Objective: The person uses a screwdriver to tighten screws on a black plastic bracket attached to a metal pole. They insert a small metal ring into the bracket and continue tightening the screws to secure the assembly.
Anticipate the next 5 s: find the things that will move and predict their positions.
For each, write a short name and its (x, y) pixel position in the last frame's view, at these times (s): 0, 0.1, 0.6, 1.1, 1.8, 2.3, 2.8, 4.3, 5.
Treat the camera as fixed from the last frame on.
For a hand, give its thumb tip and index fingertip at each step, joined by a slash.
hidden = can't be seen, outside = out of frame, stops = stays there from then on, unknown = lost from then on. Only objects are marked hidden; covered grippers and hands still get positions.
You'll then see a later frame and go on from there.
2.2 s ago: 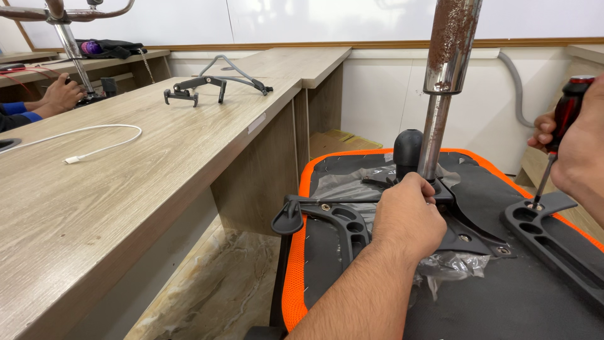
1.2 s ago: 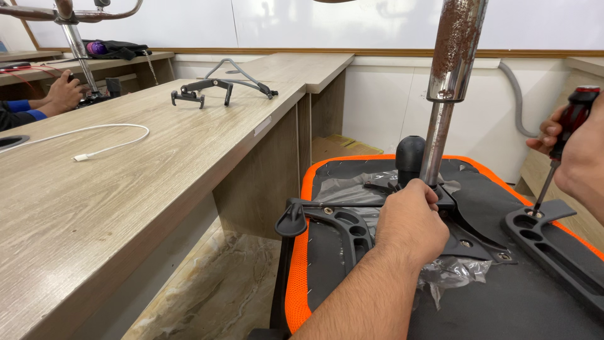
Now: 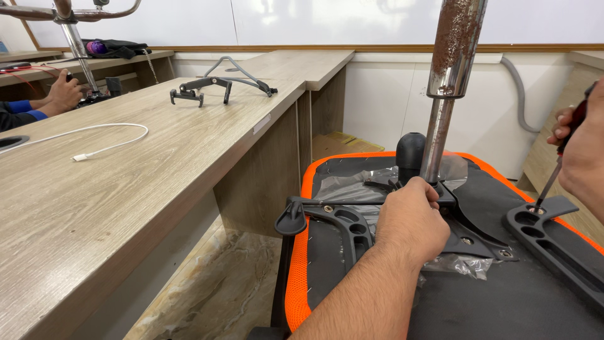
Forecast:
red and black screwdriver: (564, 146) (563, 145) (560, 144) (566, 152) (563, 145) (567, 154) (495, 201) (489, 246) (489, 246)
left hand: (433, 213)/(432, 204) (433, 213)/(431, 203) (433, 213)/(432, 204) (432, 212)/(431, 201) (433, 214)/(431, 203) (432, 213)/(431, 202) (471, 211)/(435, 200) (441, 222)/(433, 203) (440, 223)/(434, 204)
right hand: (603, 97)/(563, 122) (603, 95)/(564, 121) (600, 101)/(566, 120) (597, 106)/(569, 120) (592, 114)/(569, 123) (603, 117)/(580, 124) (524, 150)/(499, 163) (517, 204)/(505, 191) (526, 205)/(523, 184)

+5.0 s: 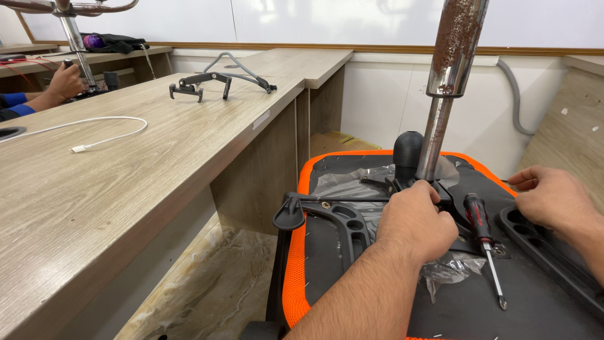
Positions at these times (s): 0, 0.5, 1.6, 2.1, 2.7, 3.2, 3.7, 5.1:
right hand: (521, 204)/(518, 184) (524, 207)/(521, 182) (522, 204)/(532, 184) (530, 206)/(525, 182) (527, 205)/(527, 181) (525, 200)/(533, 180) (520, 201)/(534, 192) (521, 202)/(536, 195)

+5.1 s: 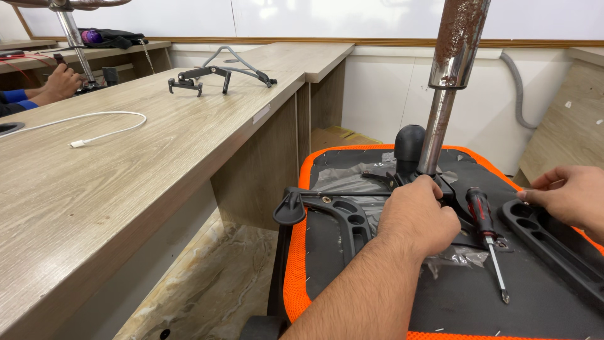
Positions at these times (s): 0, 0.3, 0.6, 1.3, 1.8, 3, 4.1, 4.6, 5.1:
left hand: (441, 214)/(434, 197) (440, 215)/(435, 196) (441, 215)/(434, 198) (442, 213)/(435, 197) (442, 215)/(436, 198) (442, 217)/(435, 199) (453, 216)/(447, 201) stops
right hand: (523, 197)/(539, 190) (528, 198)/(539, 186) (530, 200)/(533, 186) (529, 198)/(539, 184) (524, 198)/(541, 189) (521, 195)/(545, 189) (538, 202)/(556, 185) (543, 208)/(564, 191) (546, 207)/(557, 189)

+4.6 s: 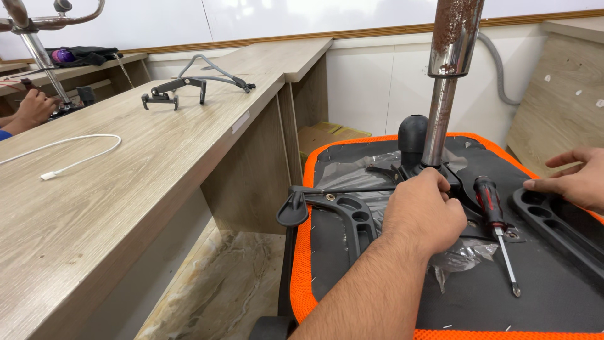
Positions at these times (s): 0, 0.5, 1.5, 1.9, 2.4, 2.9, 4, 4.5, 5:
right hand: (535, 185)/(553, 166) (537, 185)/(547, 165) (538, 183)/(533, 164) (532, 182)/(541, 163) (530, 184)/(545, 161) (537, 183)/(543, 161) (543, 184)/(544, 160) (538, 183)/(548, 159) (545, 181)/(535, 160)

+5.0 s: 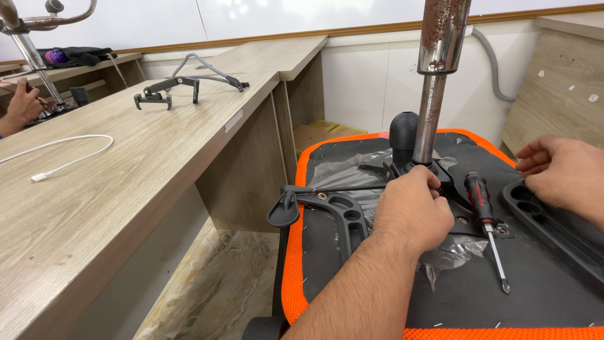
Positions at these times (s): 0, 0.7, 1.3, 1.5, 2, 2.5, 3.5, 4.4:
dark screw with silver head: hidden hidden (524, 179) (525, 179) (526, 181) hidden hidden (433, 157)
left hand: (439, 204)/(434, 186) (439, 204)/(433, 187) (440, 204)/(434, 188) (439, 204)/(433, 188) (441, 204)/(433, 188) (440, 205)/(434, 188) (440, 204)/(434, 188) (420, 178)/(414, 167)
right hand: (534, 177)/(524, 156) (528, 182)/(532, 153) (524, 175)/(539, 154) (530, 176)/(530, 152) (527, 176)/(539, 153) (521, 179)/(535, 162) (521, 181)/(537, 166) (441, 145)/(437, 141)

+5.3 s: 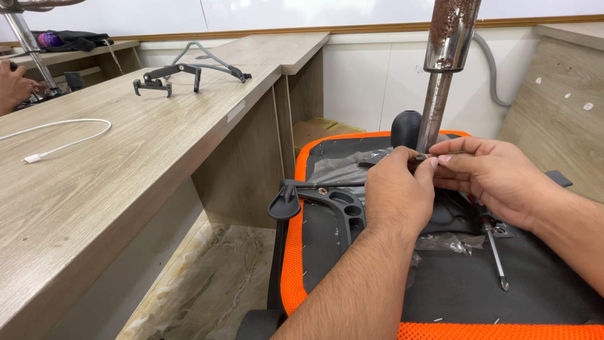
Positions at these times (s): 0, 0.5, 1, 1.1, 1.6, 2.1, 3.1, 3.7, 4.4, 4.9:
dark screw with silver head: (424, 157) (427, 169) (429, 167) (427, 167) (436, 168) hidden hidden (442, 142) (453, 160) (442, 168)
left hand: (432, 161)/(422, 165) (432, 171)/(424, 162) (433, 169)/(428, 162) (431, 171)/(426, 164) (435, 172)/(434, 164) (426, 170)/(421, 172) (420, 161)/(415, 168) (422, 182)/(427, 175) (425, 181)/(421, 163) (438, 178)/(440, 174)
right hand: (443, 156)/(431, 153) (439, 161)/(426, 162) (439, 161)/(427, 161) (439, 162)/(427, 163) (441, 167)/(429, 164) (434, 166)/(424, 167) (439, 165)/(430, 171) (461, 139)/(453, 142) (473, 149)/(458, 154) (465, 158)/(446, 166)

